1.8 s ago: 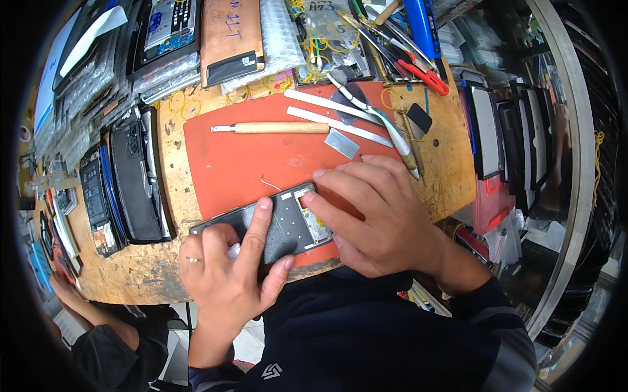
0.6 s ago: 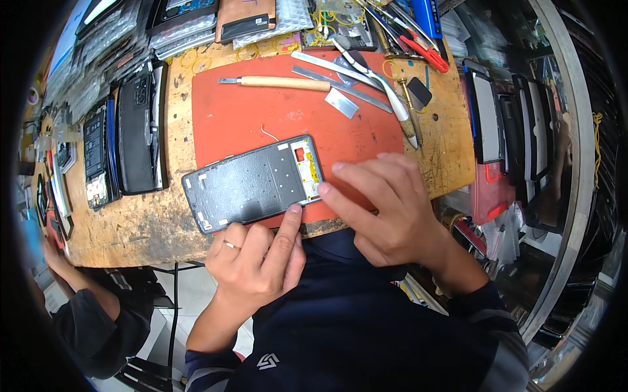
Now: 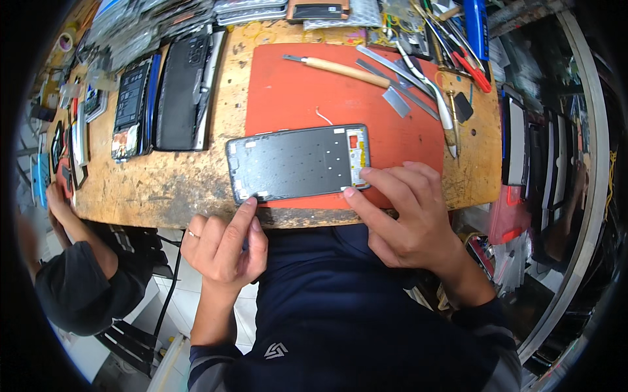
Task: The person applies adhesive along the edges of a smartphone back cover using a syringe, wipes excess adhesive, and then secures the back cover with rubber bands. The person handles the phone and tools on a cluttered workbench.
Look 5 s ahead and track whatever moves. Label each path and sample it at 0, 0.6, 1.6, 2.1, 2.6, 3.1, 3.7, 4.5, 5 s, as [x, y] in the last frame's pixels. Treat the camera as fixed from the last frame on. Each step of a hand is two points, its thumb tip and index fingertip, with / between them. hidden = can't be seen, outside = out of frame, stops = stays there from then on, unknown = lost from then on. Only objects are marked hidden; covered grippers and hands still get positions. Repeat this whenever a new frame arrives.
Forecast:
dark phone mid-frame: [299, 163] [296, 163] [295, 163] [295, 160] [300, 163] [305, 160] [297, 161] [315, 162] [332, 153]
crumpled white tissue: hidden hidden [268, 274] [244, 203] [338, 193] [376, 190] [356, 132] [411, 164] [402, 163]
left hand: [246, 222]/[251, 198] [252, 230]/[260, 197] [289, 289]/[263, 233] [243, 187]/[262, 162] [236, 189]/[257, 166] [313, 196]/[334, 156] [339, 190]/[340, 131] [342, 186]/[343, 131] [343, 192]/[339, 148]
right hand: [373, 223]/[354, 190] [332, 229]/[309, 198] [283, 278]/[270, 270] [260, 217]/[263, 211] [351, 204]/[357, 206] [379, 195]/[389, 188] [361, 144]/[373, 147] [411, 177]/[417, 165] [412, 179]/[407, 162]

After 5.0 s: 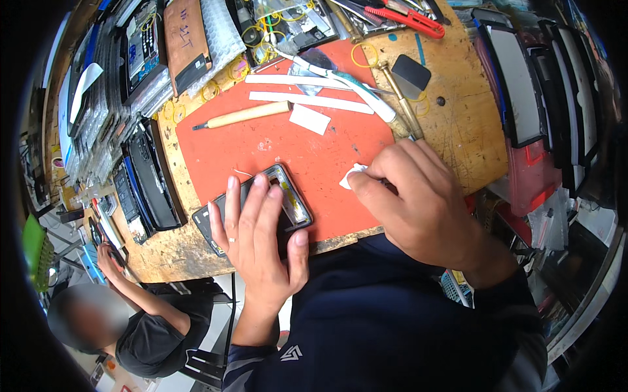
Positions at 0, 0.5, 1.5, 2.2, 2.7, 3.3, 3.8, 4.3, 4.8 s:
dark phone mid-frame: [253, 212] [252, 211] [249, 211] [253, 209] [275, 205] [276, 202] [276, 175] [237, 223] [238, 254]
crumpled white tissue: [352, 177] [344, 181] [338, 187] [281, 163] [292, 160] [218, 198] hidden hidden hidden
left hand: [302, 224]/[282, 184] [300, 232]/[295, 206] [306, 234]/[309, 208] [316, 238]/[317, 209] [329, 236]/[332, 211] [341, 237]/[337, 211] [339, 231]/[312, 176] [250, 232]/[191, 202] [245, 250]/[224, 241]
right hand: [373, 190]/[356, 175] [364, 190]/[357, 182] [357, 199]/[344, 187] [300, 158]/[294, 151] [295, 151]/[297, 145] [216, 191]/[217, 186] [245, 270]/[245, 259] [289, 211]/[263, 178] [289, 232]/[272, 231]

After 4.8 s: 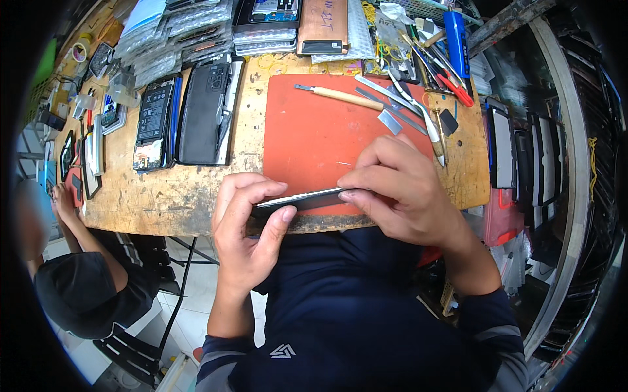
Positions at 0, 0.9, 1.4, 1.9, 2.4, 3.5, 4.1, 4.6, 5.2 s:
dark phone mid-frame: [304, 200] [320, 205] [344, 192] [339, 176] [354, 162] [285, 130] [322, 187] [345, 157] [333, 172]
yellow rubber band: hidden hidden hidden hidden hidden [334, 131] [344, 176] [356, 141] [333, 171]
left hand: [291, 208]/[279, 190] [286, 211]/[277, 204] [334, 179]/[328, 175] [330, 151]/[321, 149] [355, 146]/[347, 141] [269, 85]/[273, 84] [336, 159]/[334, 151] [328, 120]/[335, 112] [292, 124]/[299, 121]
right hand: [353, 195]/[349, 185] [378, 200]/[378, 190] [365, 198]/[370, 174] [405, 160]/[402, 144] [440, 109]/[440, 107] [381, 168]/[378, 135] [397, 138]/[384, 119] [378, 171]/[380, 143] [363, 199]/[367, 178]

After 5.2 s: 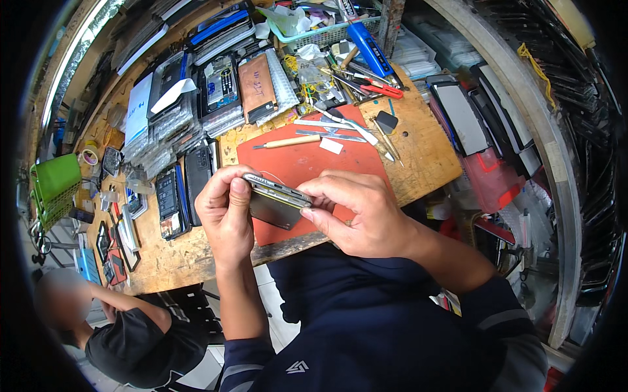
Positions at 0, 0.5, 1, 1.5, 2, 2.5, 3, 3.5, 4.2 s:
dark phone mid-frame: [278, 200] [282, 207] [278, 213] [277, 214] [286, 212] [302, 194] [296, 191] [294, 161] [307, 216]
yellow rubber band: [278, 199] [282, 206] [280, 217] [286, 221] [298, 205] [308, 190] [307, 174] [333, 143] [302, 253]
left hand: [239, 178]/[250, 174] [249, 190]/[258, 181] [245, 199]/[258, 195] [278, 207]/[271, 201] [301, 212]/[294, 198] [292, 173]/[292, 149] [292, 149]/[303, 139] [244, 209]/[258, 192] [290, 206]/[286, 211]
right hand: [309, 213]/[300, 196] [311, 218]/[302, 197] [310, 219]/[313, 213] [311, 222]/[314, 216] [304, 218]/[307, 167] [321, 159]/[326, 149] [326, 190]/[319, 185] [345, 167]/[335, 168] [314, 182]/[307, 175]

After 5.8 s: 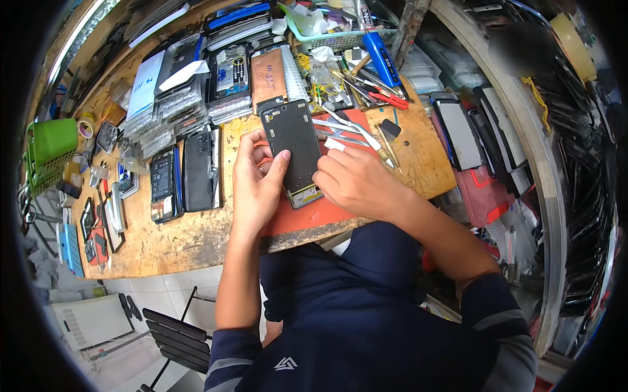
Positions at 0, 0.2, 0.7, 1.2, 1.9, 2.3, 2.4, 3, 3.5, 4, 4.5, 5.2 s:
dark phone mid-frame: [293, 153] [294, 155] [293, 151] [276, 140] [251, 163] [262, 167] [264, 168] [261, 169] [265, 171] [273, 161] [233, 170] [252, 192]
yellow rubber band: [303, 188] [304, 189] [313, 189] [313, 189] [341, 164] stops
black phone screen with copper back: hidden hidden hidden hidden hidden hidden hidden [517, 3] outside outside [343, 173] [326, 178]
left hand: [289, 153]/[274, 132] [288, 152]/[275, 134] [284, 148]/[272, 133] [261, 139]/[247, 130] [232, 169]/[233, 161] [245, 175]/[243, 159] [260, 183]/[249, 162] [254, 183]/[249, 161] [250, 184]/[251, 167] [276, 179]/[266, 161] [216, 181]/[211, 163] [231, 193]/[229, 174]
right hand: [328, 185]/[332, 184] [328, 190]/[332, 188] [333, 196]/[337, 184] [332, 199]/[337, 189] [455, 16]/[451, 0] outside unknown

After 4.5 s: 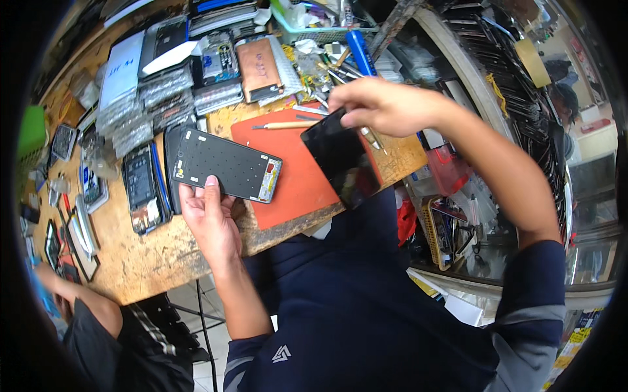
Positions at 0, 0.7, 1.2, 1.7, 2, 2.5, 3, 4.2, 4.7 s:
dark phone mid-frame: [227, 166] [246, 187] [245, 187] [245, 189] [246, 189] [246, 189] [245, 190] [250, 187] [248, 169]
black phone screen with copper back: [341, 160] [318, 167] [246, 184] [248, 186] [248, 186] [247, 186] [247, 186] [251, 185] [250, 166]
left hand: [209, 179]/[199, 160] [227, 191]/[217, 172] [201, 192]/[217, 172] [212, 190]/[222, 174] [221, 189]/[224, 173] [225, 189]/[223, 172] [226, 189]/[224, 175] [224, 185]/[222, 170] [217, 170]/[213, 151]
right hand: [342, 121]/[334, 116] [334, 174]/[333, 159] [268, 182]/[261, 178] [271, 185]/[264, 179] [269, 184]/[263, 172] [270, 184]/[262, 171] [271, 183]/[272, 170] [274, 174]/[276, 162] [302, 187]/[288, 185]

